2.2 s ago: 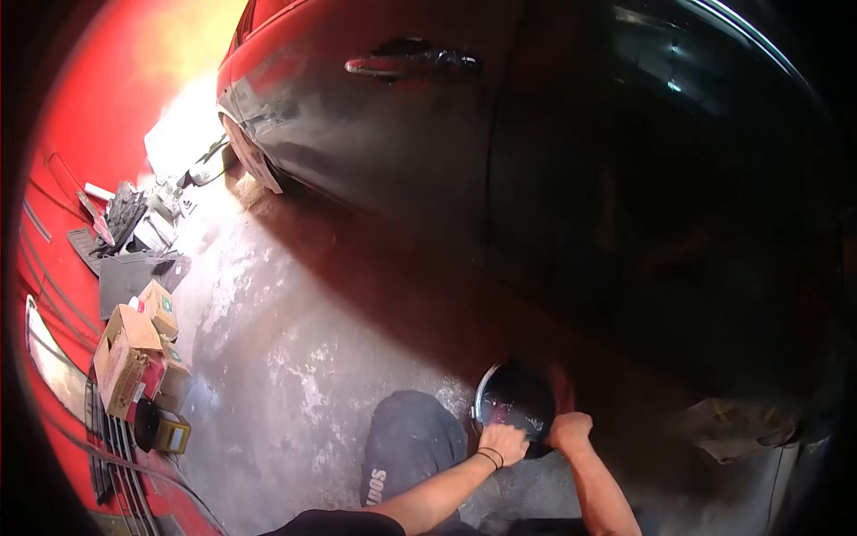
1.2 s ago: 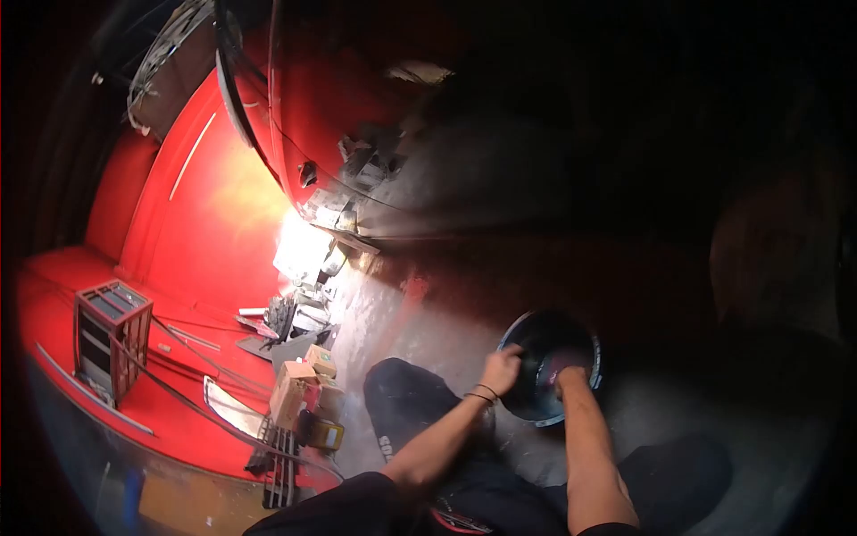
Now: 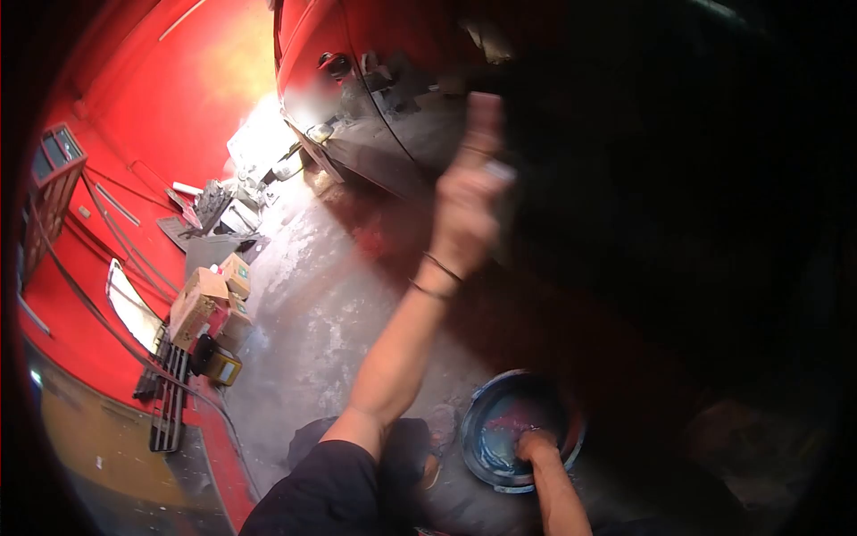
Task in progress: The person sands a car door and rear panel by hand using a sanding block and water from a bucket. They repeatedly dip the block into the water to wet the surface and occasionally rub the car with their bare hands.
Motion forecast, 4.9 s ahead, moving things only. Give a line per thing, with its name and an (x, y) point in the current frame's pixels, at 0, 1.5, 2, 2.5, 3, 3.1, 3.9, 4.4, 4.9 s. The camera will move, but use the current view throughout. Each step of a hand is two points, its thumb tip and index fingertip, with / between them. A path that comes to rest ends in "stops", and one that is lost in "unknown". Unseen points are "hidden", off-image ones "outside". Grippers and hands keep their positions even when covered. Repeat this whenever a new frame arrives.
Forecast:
small green sanding block: hidden hidden (478, 315) (480, 319) (483, 323) (462, 226) hidden hidden hidden
left hand: (496, 175)/(491, 119) (521, 217)/(538, 188) (469, 292)/(476, 280) (512, 435)/(511, 421) (459, 310)/(468, 296) (465, 225)/(455, 206) (647, 101)/(563, 5) (540, 37)/outside (512, 39)/outside
right hand: (517, 447)/(522, 443) (512, 433)/(519, 441) (506, 427)/(512, 435) (523, 411)/(528, 406) unknown

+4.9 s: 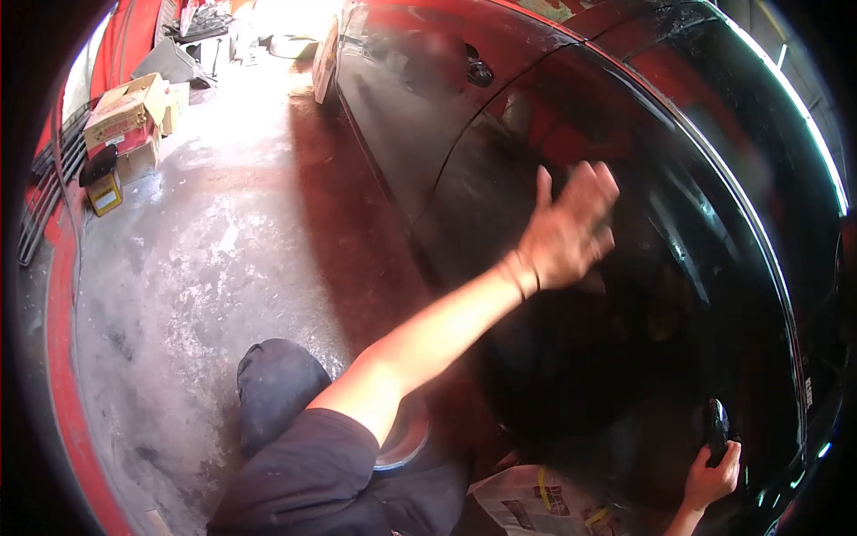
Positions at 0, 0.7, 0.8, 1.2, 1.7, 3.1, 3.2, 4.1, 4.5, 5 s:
small green sanding block: hidden (535, 159) (545, 216) hidden hidden (488, 139) (546, 210) (490, 161) (462, 151) (459, 175)
left hand: (609, 239)/(612, 182) (555, 166)/(531, 129) (570, 245)/(560, 198) (563, 263)/(548, 216) (619, 312)/(630, 257) (509, 130)/(488, 115) (568, 224)/(557, 174) (507, 167)/(487, 143) (474, 150)/(459, 137) (459, 180)/(446, 169)
right hand: (714, 447)/(730, 443) (713, 444)/(733, 440) (712, 445)/(733, 441) (714, 446)/(737, 439) (715, 448)/(732, 441) (715, 448)/(733, 440) (718, 447)/(735, 440) (744, 449)/(749, 445) stops

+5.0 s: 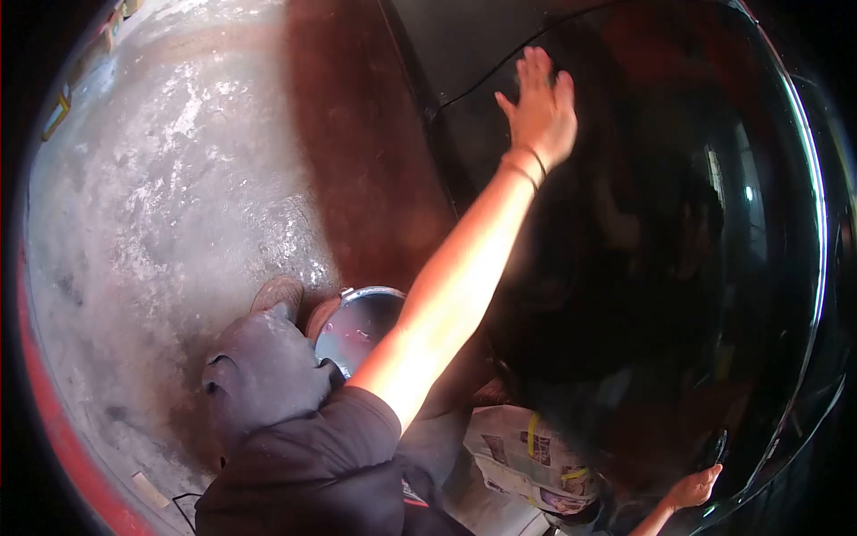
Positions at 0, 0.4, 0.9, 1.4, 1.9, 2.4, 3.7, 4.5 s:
small green sanding block: (563, 71) (548, 93) (532, 120) hidden hidden hidden hidden hidden
left hand: (566, 79)/(537, 54) (562, 126)/(534, 92) (551, 134)/(528, 97) (532, 108)/(516, 79) unknown

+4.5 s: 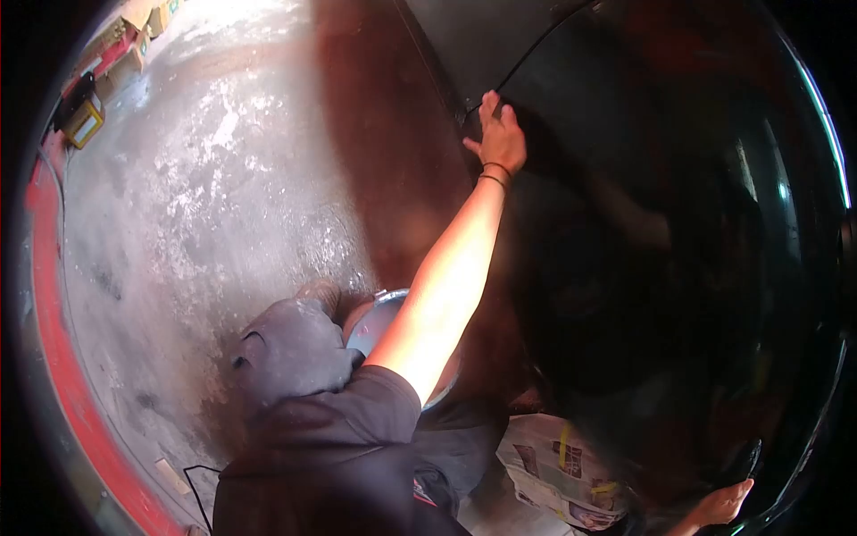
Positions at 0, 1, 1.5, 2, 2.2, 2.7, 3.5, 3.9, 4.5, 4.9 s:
small green sanding block: hidden hidden hidden (420, 396) (415, 395) (422, 373) (437, 318) (589, 278) hidden hidden
left hand: (506, 107)/(490, 95) (484, 257)/(474, 254) (414, 446)/(415, 425) (416, 405)/(417, 384) (416, 405)/(416, 383) (390, 411)/(384, 403) (447, 322)/(443, 292) (612, 293)/(593, 237) (746, 285)/(769, 232) (749, 366)/(793, 346)
right hand: (743, 485)/(751, 480) (538, 469)/(537, 462) (187, 503)/(159, 454) (458, 327)/(450, 322) (431, 341)/(427, 333) (397, 397)/(394, 389) (558, 321)/(548, 322) (748, 399)/(759, 391) (758, 478)/(765, 474) (755, 478)/(735, 484)

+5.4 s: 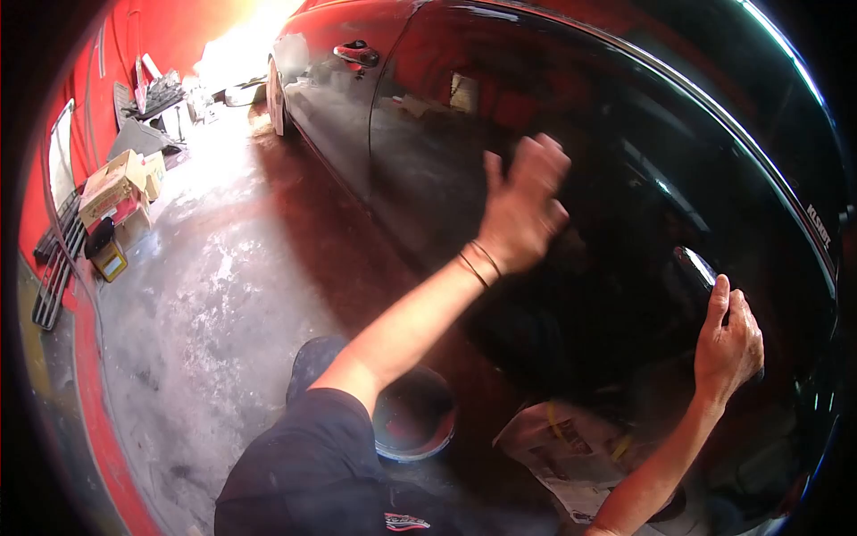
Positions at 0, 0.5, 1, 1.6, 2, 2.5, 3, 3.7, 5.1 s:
small green sanding block: hidden hidden (490, 186) (386, 121) (407, 127) (398, 75) (401, 58) hidden hidden
left hand: (560, 211)/(557, 154) (545, 199)/(553, 143) (521, 227)/(509, 172) (402, 118)/(383, 105) (422, 130)/(400, 105) (423, 77)/(403, 55) (414, 52)/(402, 39) (647, 253)/(682, 213) (379, 148)/(371, 140)
right hand: (722, 280)/(723, 308) (725, 286)/(731, 295) (738, 355)/(770, 350) (719, 353)/(756, 367) (717, 352)/(756, 366) (721, 355)/(758, 365) (722, 351)/(760, 361) (723, 358)/(762, 365) (696, 348)/(740, 364)

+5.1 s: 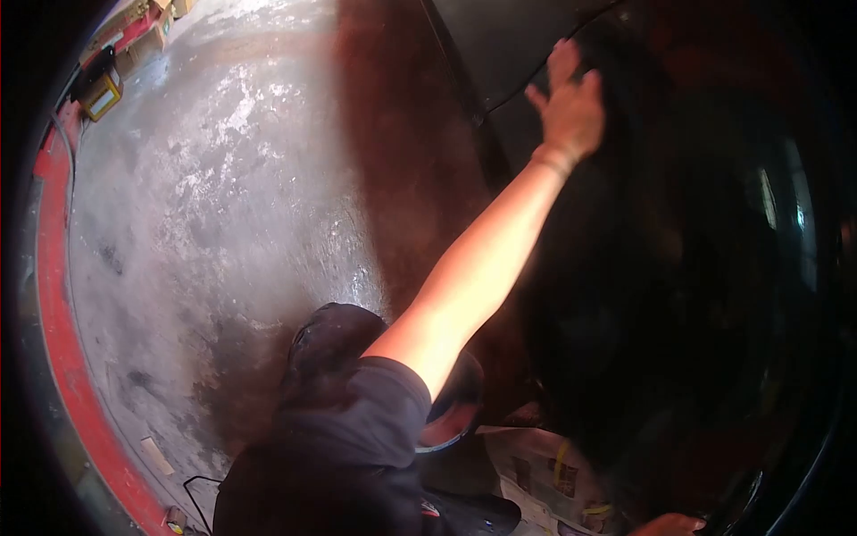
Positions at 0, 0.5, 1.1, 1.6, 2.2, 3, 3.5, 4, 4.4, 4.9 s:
small green sanding block: hidden hidden (546, 214) (520, 173) (491, 134) (493, 165) (494, 183) hidden hidden hidden
left hand: (593, 75)/(573, 47) (560, 108)/(531, 88) (564, 215)/(540, 184) (522, 156)/(499, 136) (499, 141)/(486, 121) (499, 153)/(484, 145) (499, 173)/(488, 161) (504, 185)/(488, 166) (521, 191)/(498, 163) (528, 220)/(505, 186)
right hand: (707, 523)/outside (704, 523)/outside (479, 335)/(489, 324) (458, 328)/(461, 326) (464, 331)/(467, 331) (458, 323)/(461, 328) (459, 320)/(459, 324) (457, 327)/(464, 323) (450, 324)/(460, 326) (459, 317)/(454, 322)

